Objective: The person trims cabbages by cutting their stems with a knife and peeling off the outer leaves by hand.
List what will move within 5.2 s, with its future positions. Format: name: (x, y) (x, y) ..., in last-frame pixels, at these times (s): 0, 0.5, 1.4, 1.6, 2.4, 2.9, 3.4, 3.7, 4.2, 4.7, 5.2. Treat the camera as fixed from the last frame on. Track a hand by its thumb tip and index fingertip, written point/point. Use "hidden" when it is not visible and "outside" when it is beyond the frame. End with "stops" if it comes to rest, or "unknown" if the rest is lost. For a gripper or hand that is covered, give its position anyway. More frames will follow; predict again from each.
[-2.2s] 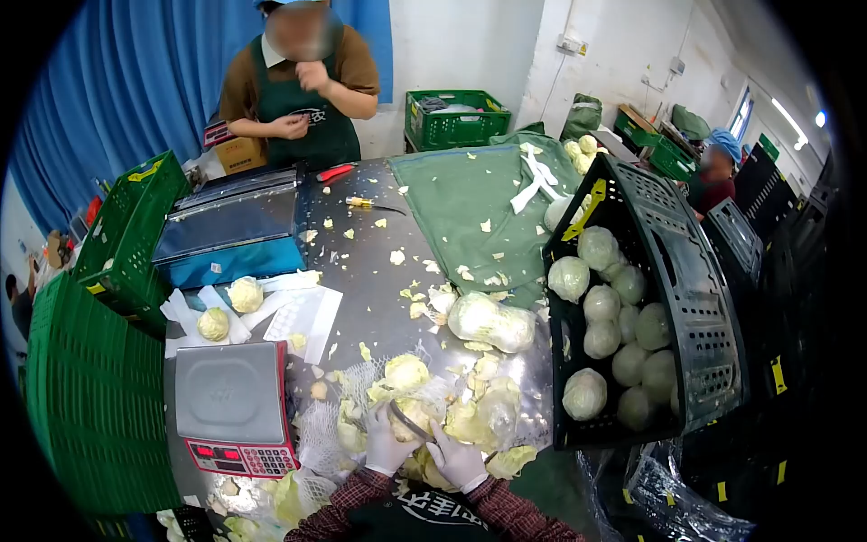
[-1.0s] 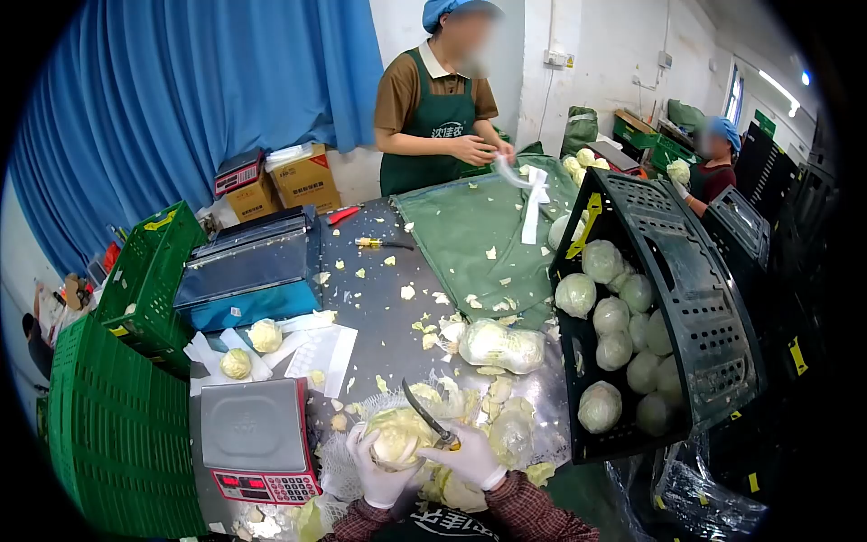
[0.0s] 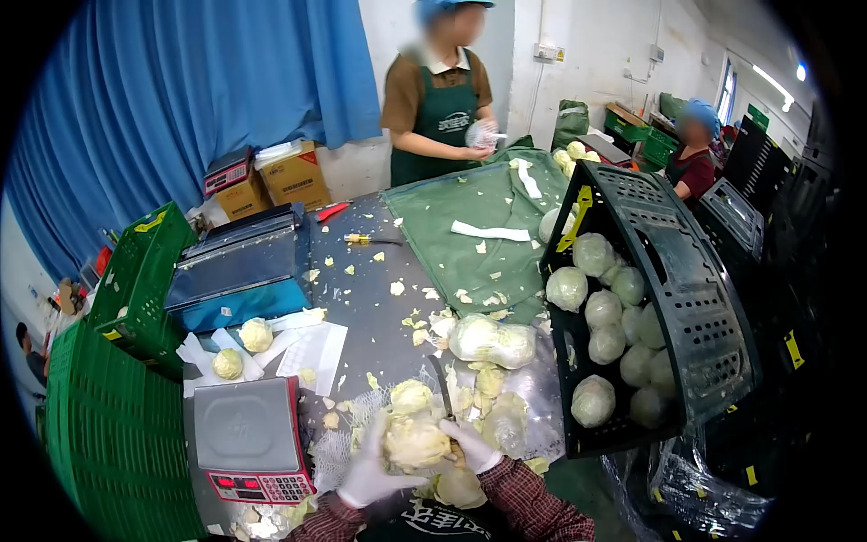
curved knife with yellow handle: (447, 413) (427, 449) (459, 381) (425, 415) (447, 418) (425, 449) (482, 386) (417, 420) (449, 386) (448, 413) (443, 391)
pale cabbage: (415, 442) (423, 438) (401, 448) (383, 439) (415, 435) (417, 438) (420, 446) (407, 447) (346, 439) (355, 424) (372, 448)
left hand: (413, 467)/(380, 416) (436, 460)/(400, 423) (410, 472)/(378, 427) (401, 464)/(363, 422) (415, 475)/(374, 424) (433, 458)/(396, 421) (435, 464)/(400, 430) (423, 466)/(390, 430) (298, 432)/(339, 411) (318, 422)/(363, 408) (364, 470)/(365, 420)
right hand: (439, 423)/(425, 425) (445, 465)/(451, 444) (452, 418)/(466, 399) (420, 440)/(436, 399) (427, 449)/(433, 421) (437, 468)/(445, 441) (463, 426)/(480, 402) (425, 443)/(437, 415) (439, 420)/(450, 396) (423, 452)/(430, 443) (419, 416)/(428, 395)

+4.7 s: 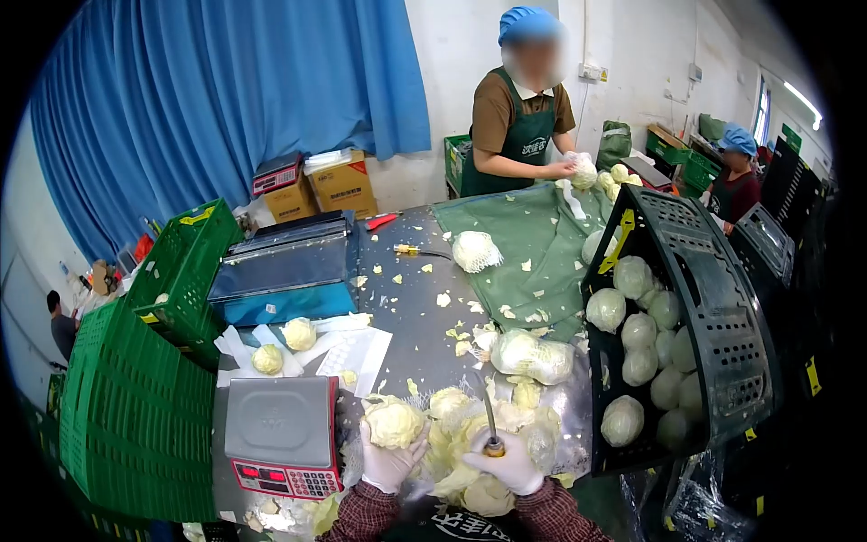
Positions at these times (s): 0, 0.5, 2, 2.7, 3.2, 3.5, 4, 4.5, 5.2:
curved knife with yellow handle: (489, 419) (485, 399) (570, 384) (574, 461) (555, 367) (580, 361) (597, 351) (591, 356) (553, 352)
pale cabbage: (394, 425) (410, 449) (340, 358) stops
pale green cabbage: (513, 352) (513, 352) (530, 351) (544, 386) (554, 398) (568, 382) (543, 325) stops
cabbage in foam net: (551, 362) (551, 362) (554, 362) (560, 383) (554, 388) (563, 382) (572, 375) (536, 377) (521, 364)
clear plastic bag: (532, 356) (532, 356) (539, 359) (546, 386) (540, 397) (551, 393) (580, 357) (573, 353) (574, 361)
left hand: (358, 421)/(404, 410) (402, 469)/(406, 422) (526, 366)/(514, 329) (540, 414)/(522, 378) (538, 425)/(529, 391) (544, 420)/(551, 383) (503, 383)/(496, 353) (534, 369)/(525, 362) (528, 379)/(504, 349)
right hand: (462, 455)/(468, 448) (460, 422)/(469, 402) (568, 405)/(573, 401) (579, 475)/(582, 475) (555, 382)/(566, 370) (575, 368)/(584, 361) (595, 367)/(602, 366) (565, 380)/(572, 374) (542, 366)/(545, 367)

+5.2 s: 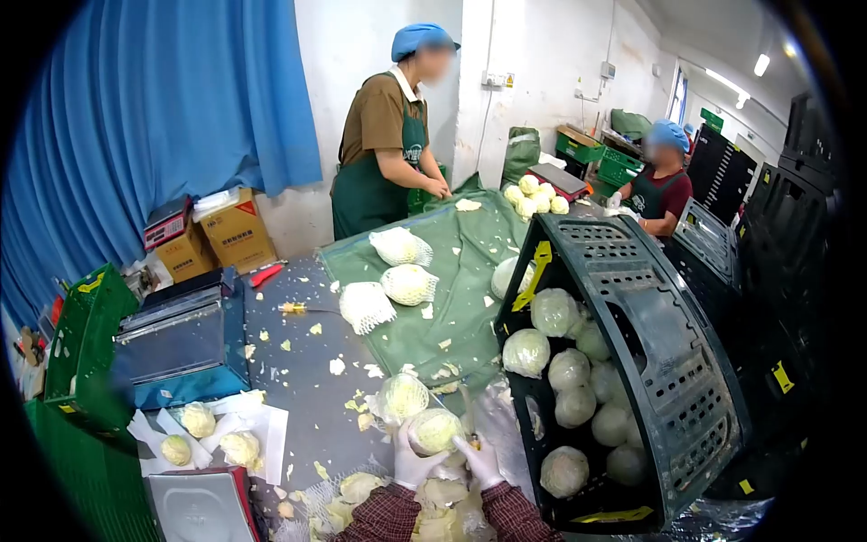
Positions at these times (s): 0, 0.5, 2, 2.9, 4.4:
curved knife with yellow handle: (469, 419) (452, 413) (499, 410) (476, 428) (456, 410)
pale green cabbage: (402, 400) (402, 400) (407, 412) (416, 425) (401, 481)
white foam net sleeve: (402, 400) (402, 400) (403, 416) (408, 427) (427, 474)
left hand: (444, 451)/(411, 421) (441, 458)/(428, 435) (439, 451)/(430, 440) (429, 451)/(408, 436) (385, 466)/(407, 449)
right hand: (457, 438)/(463, 434) (442, 423)/(454, 413) (496, 429)/(503, 425) (466, 437)/(466, 435) (439, 419)/(446, 416)

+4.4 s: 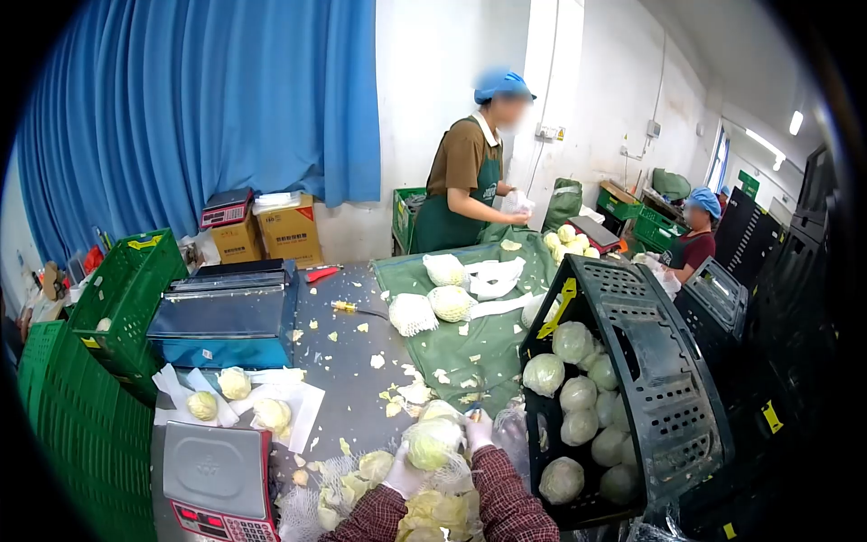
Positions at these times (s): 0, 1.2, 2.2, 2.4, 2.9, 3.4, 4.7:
curved knife with yellow handle: (477, 411) (511, 419) (402, 505) (408, 507) (421, 504) (413, 503) (426, 502)
pale green cabbage: (431, 444) (372, 446) (398, 493) (403, 495) (391, 506) (398, 504) (401, 497)
white foam net sleeve: (444, 458) (468, 461) (456, 451) stops
left hand: (412, 442)/(431, 434) (352, 455)/(384, 443) (411, 516)/(373, 476) (413, 520)/(378, 480) (403, 531)/(366, 486) (412, 530)/(377, 490) (415, 524)/(382, 484)
right hand: (461, 417)/(467, 415) (499, 437)/(504, 427) (420, 528)/(428, 519) (421, 528)/(433, 528) (424, 519)/(433, 517) (428, 516)/(439, 517) (427, 517)/(435, 494)

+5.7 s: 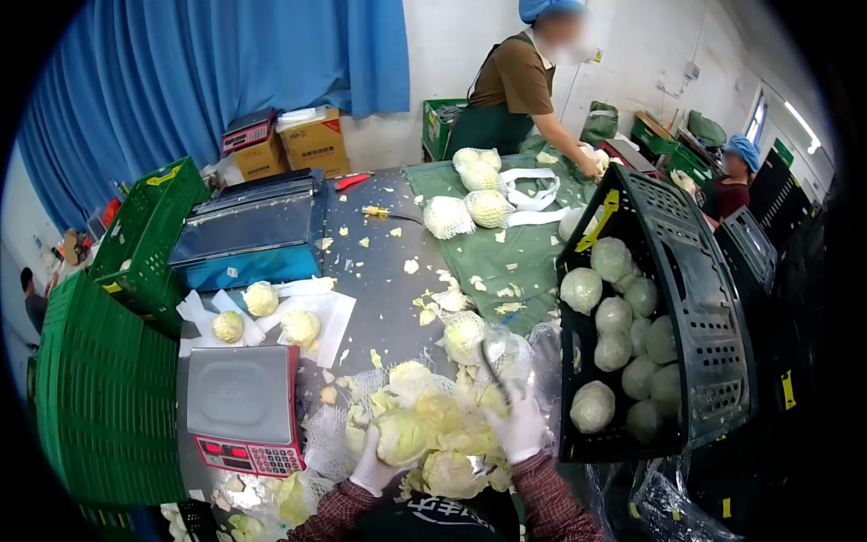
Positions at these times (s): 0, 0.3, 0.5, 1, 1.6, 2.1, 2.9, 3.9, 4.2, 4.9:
curved knife with yellow handle: (496, 378) (429, 405) (425, 413) (428, 435) (509, 360) (418, 436) (377, 446) (451, 391) (468, 401) (430, 439)
pale green cabbage: (400, 436) (419, 427) (419, 433) (431, 415) (434, 422) (421, 425) (399, 423) (423, 432) (427, 432) (430, 422)
left hand: (381, 430)/(403, 423) (417, 459)/(406, 439) (427, 453)/(401, 407) (444, 442)/(411, 396) (443, 449)/(411, 403) (428, 446)/(394, 421) (415, 453)/(385, 398) (424, 469)/(404, 397) (440, 457)/(411, 407) (443, 452)/(410, 409)
right hand: (482, 412)/(497, 387) (426, 438)/(438, 405) (429, 446)/(431, 415) (444, 456)/(453, 429) (478, 397)/(504, 365) (441, 443)/(440, 427) (418, 447)/(409, 428) (446, 419)/(441, 417) (465, 428)/(483, 410) (444, 458)/(456, 429)

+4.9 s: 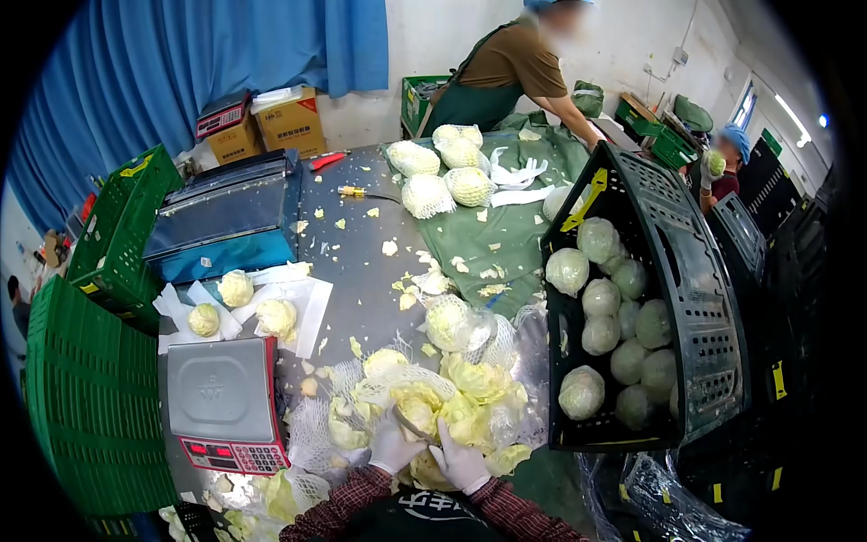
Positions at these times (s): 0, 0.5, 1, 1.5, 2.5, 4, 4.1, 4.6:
curved knife with yellow handle: (416, 431) (411, 408) (454, 363) (423, 382) (436, 397) (452, 384) (493, 370) (401, 412)
pale green cabbage: (415, 412) (408, 423) (345, 407) (368, 417) (394, 416) (352, 432) (343, 437) (236, 322)
left hand: (430, 443)/(394, 399) (423, 447)/(384, 401) (310, 423)/(359, 382) (318, 408)/(369, 392) (406, 449)/(379, 382) (380, 458)/(323, 405) (376, 460)/(318, 406) (256, 331)/(225, 307)
right hand: (431, 450)/(442, 420) (427, 425)/(434, 401) (440, 401)/(452, 375) (402, 396)/(416, 377) (434, 420)/(440, 396) (450, 403)/(462, 402) (476, 386)/(483, 384) (389, 422)/(392, 413)

